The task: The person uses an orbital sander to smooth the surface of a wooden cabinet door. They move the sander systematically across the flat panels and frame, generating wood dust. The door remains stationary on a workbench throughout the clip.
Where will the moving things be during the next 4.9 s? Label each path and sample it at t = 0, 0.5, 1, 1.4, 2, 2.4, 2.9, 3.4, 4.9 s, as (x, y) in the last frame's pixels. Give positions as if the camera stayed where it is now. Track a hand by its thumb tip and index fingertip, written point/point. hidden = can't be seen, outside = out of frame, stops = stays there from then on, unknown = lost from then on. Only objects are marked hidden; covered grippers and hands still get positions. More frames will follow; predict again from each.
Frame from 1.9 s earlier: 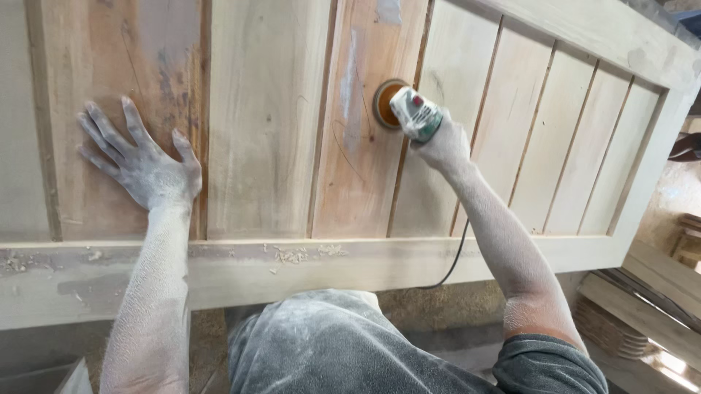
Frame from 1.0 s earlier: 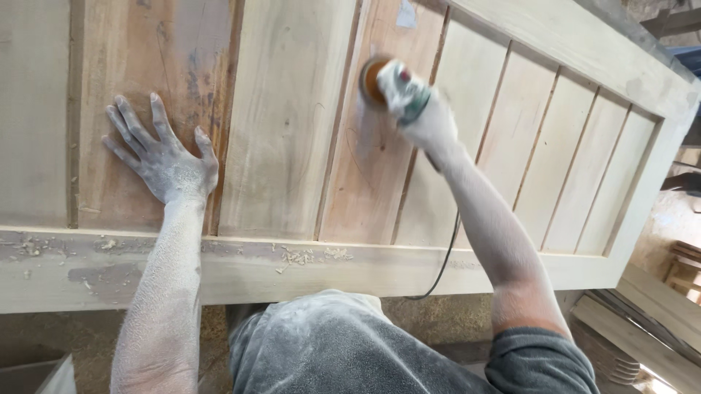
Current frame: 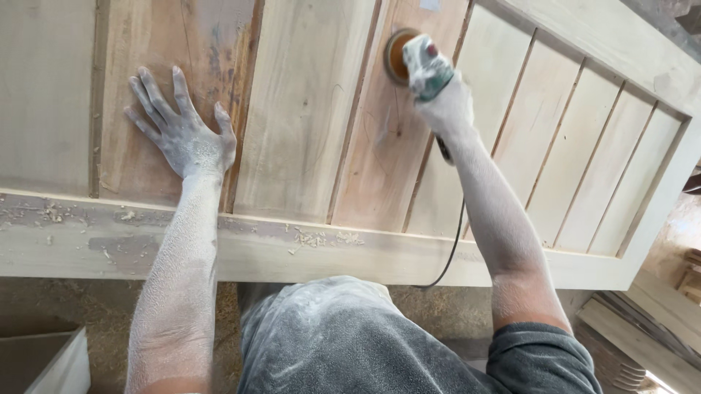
green and white corded sander with orange disc: (428, 73) (414, 158) (448, 36) (393, 151) (413, 71) (434, 29) (469, 22) (437, 3) (455, 13)
right hand: (418, 98)/(438, 76) (410, 181)/(430, 159) (433, 68)/(456, 46) (396, 173)/(414, 146) (408, 100)/(429, 70) (424, 59)/(441, 37) (454, 52)/(468, 34) (425, 34)/(436, 6) (442, 50)/(456, 29)

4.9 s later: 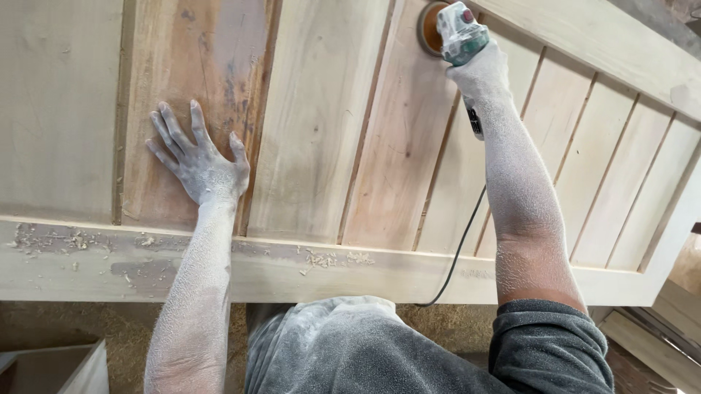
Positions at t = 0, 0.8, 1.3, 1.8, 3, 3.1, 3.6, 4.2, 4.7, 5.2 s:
green and white corded sander with orange disc: (461, 38) (436, 78) (450, 44) (420, 102) (437, 141) (428, 148) (466, 56) (434, 199) (482, 80) (418, 155)
left hand: (234, 136)/(191, 100) (234, 135)/(191, 100) (234, 137)/(192, 101) (232, 135)/(190, 99) (234, 132)/(188, 95) (233, 133)/(187, 96) (233, 136)/(190, 102) (235, 138)/(192, 104) (244, 152)/(200, 118) (281, 236)/(247, 219)
right hand: (449, 74)/(463, 53) (436, 109)/(456, 86) (441, 74)/(452, 49) (417, 125)/(442, 107) (430, 158)/(442, 133) (426, 174)/(445, 150) (451, 85)/(464, 65) (429, 219)/(452, 197) (473, 112)/(481, 90) (411, 178)/(412, 135)

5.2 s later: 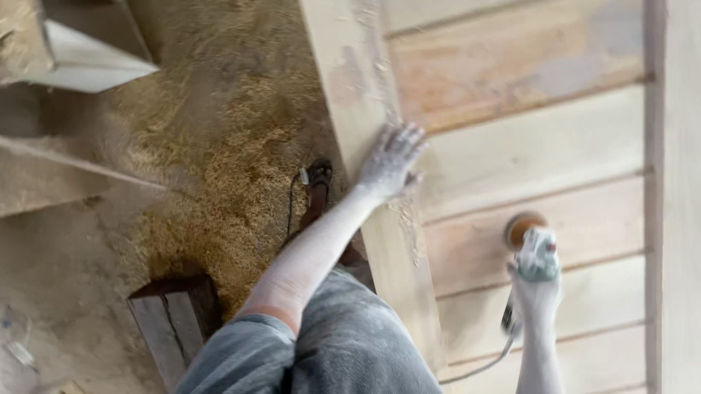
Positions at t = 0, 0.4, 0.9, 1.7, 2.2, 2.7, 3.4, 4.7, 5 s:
green and white corded sander with orange disc: (536, 255) (552, 251) (474, 226) (476, 292) (540, 274) (472, 258) (500, 257) (490, 259) (462, 254)
left hand: (423, 169)/(423, 135) (418, 172)/(418, 137) (418, 176)/(414, 152) (416, 178)/(421, 148) (419, 179)/(422, 143) (415, 179)/(421, 148) (434, 165)/(446, 130) (474, 138)/(487, 99) (479, 136)/(490, 96)
right hand: (511, 259)/(547, 241) (516, 240)/(564, 224) (472, 197)/(507, 179) (456, 296)/(483, 293) (509, 273)/(544, 250) (448, 267)/(483, 248) (479, 267)/(509, 268) (470, 269)/(500, 272) (451, 268)/(475, 273)

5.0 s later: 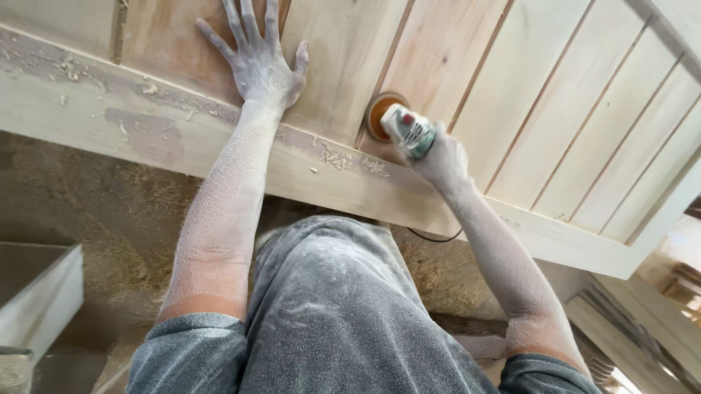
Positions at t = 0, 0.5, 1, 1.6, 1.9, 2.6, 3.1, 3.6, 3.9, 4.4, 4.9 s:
green and white corded sander with orange disc: (409, 132) (463, 38) (416, 131) (481, 46) (432, 130) (495, 29) (427, 115) outside outside (379, 76) (277, 91)
left hand: (304, 43)/outside (304, 42)/outside (306, 45)/outside (308, 43)/outside (307, 44)/outside (308, 45)/outside (306, 45)/outside (304, 44)/outside (307, 44)/outside (285, 35)/(262, 0) (275, 113)/(297, 107)
right hand: (412, 152)/(433, 134) (447, 66)/(476, 46) (414, 149)/(439, 130) (462, 80)/(489, 61) (433, 145)/(458, 128) (479, 56)/(501, 38) (427, 132)/(453, 112) (485, 25)/outside outside (373, 104)/(397, 71) (277, 119)/(290, 65)

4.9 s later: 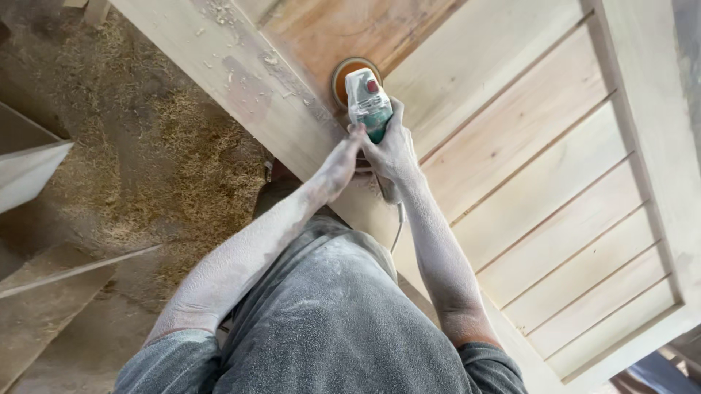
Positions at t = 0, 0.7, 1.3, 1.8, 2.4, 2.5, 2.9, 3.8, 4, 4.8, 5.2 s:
green and white corded sander with orange disc: (369, 107) (406, 164) (369, 119) (416, 178) (391, 148) (384, 139) (360, 107) (387, 119) (407, 93) (392, 100) (461, 17)
left hand: (359, 123)/(370, 126) (423, 178)/(417, 184) (388, 129)/(391, 140) (432, 194)/(425, 192) (408, 165)/(404, 168) (401, 157)/(398, 161) (378, 126)/(382, 132) (405, 137)/(403, 144) (425, 110)/(422, 120) (414, 112)/(415, 112) (481, 34)/(472, 52)
right hand: (358, 128)/(389, 93) (404, 179)/(416, 154) (368, 134)/(383, 103) (412, 191)/(429, 167) (387, 165)/(405, 140) (379, 156)/(398, 129) (362, 127)/(377, 95) (395, 142)/(410, 108) (410, 109)/(429, 75) (406, 115)/(418, 81) (473, 40)/(487, 9)

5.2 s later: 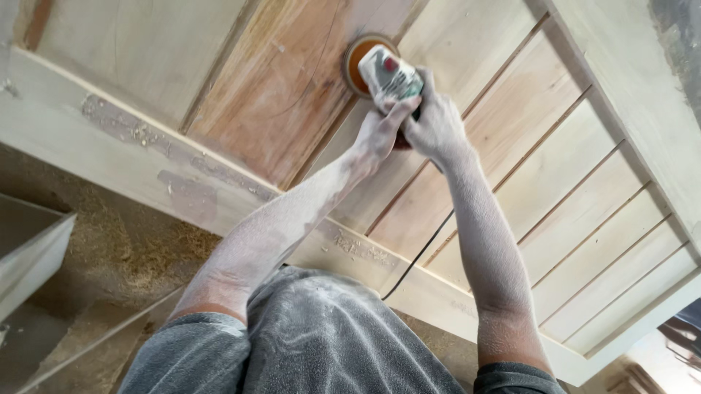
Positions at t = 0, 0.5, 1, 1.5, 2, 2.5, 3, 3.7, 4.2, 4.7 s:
green and white corded sander with orange disc: (391, 80) outside (442, 29) (436, 27) outside outside outside outside outside (552, 40)
left hand: (413, 99)/(414, 104) (465, 17)/(458, 41) (461, 51)/(457, 66) (457, 44)/(454, 64) outside outside (551, 5)/(516, 37) outside outside/(523, 28) (578, 51)/(535, 80)
right hand: (406, 105)/(416, 67) (441, 18)/outside (453, 59)/(469, 24) (446, 52)/(462, 18) outside outside (535, 21)/(543, 4) outside (546, 13)/(551, 3) (555, 68)/(557, 62)

